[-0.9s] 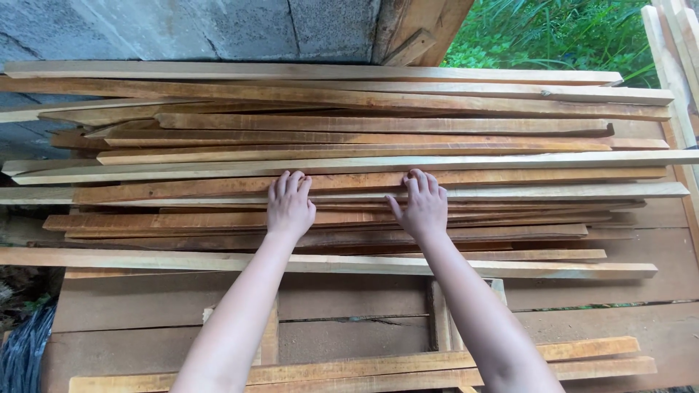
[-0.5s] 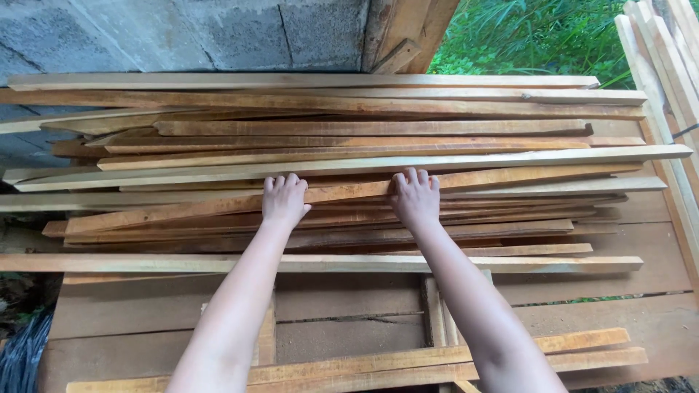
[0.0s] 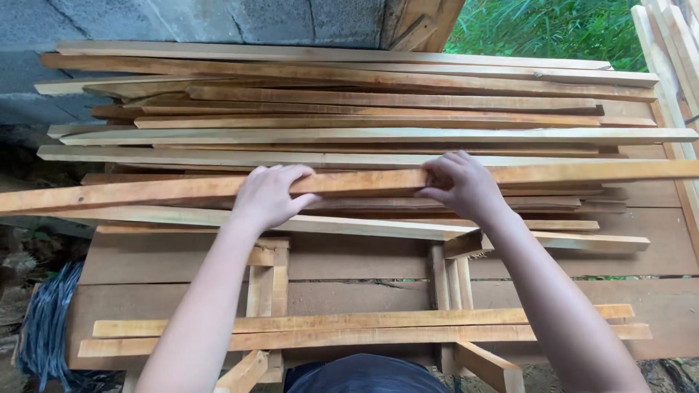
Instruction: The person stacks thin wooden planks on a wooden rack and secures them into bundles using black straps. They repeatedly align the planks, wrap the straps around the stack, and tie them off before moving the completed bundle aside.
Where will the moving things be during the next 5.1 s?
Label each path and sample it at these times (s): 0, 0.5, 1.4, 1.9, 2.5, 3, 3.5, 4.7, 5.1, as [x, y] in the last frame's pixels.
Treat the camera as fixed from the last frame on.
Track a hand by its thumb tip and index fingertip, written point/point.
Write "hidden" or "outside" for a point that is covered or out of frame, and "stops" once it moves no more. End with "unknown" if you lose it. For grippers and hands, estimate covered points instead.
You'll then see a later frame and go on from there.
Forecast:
long orange-brown wooden plank: [363, 181] [345, 274] [346, 269] [347, 300] [351, 298] [351, 301] stops
left hand: [311, 198]/[311, 176] [285, 294]/[286, 269] [344, 348]/[344, 322] [338, 340]/[344, 318] stops
right hand: [422, 195]/[425, 168] [399, 292]/[399, 264] [342, 272]/[352, 260] [352, 302]/[354, 288] [348, 306]/[359, 289] [348, 307]/[359, 301] [343, 306]/[354, 290] [347, 316]/[370, 302] [348, 315]/[372, 302]

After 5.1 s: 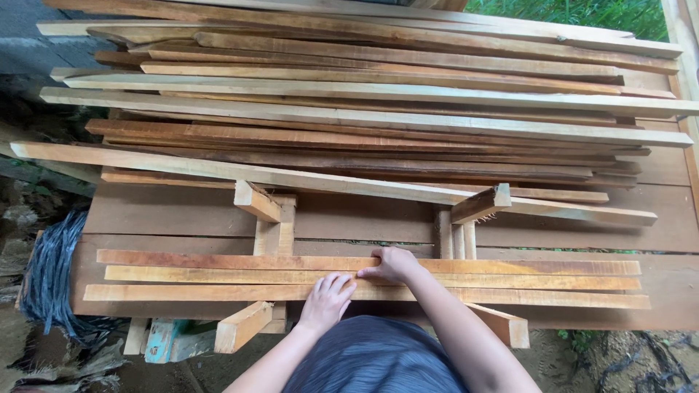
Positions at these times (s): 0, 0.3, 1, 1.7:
long orange-brown wooden plank: [366, 264] [364, 263] [380, 261] [376, 261]

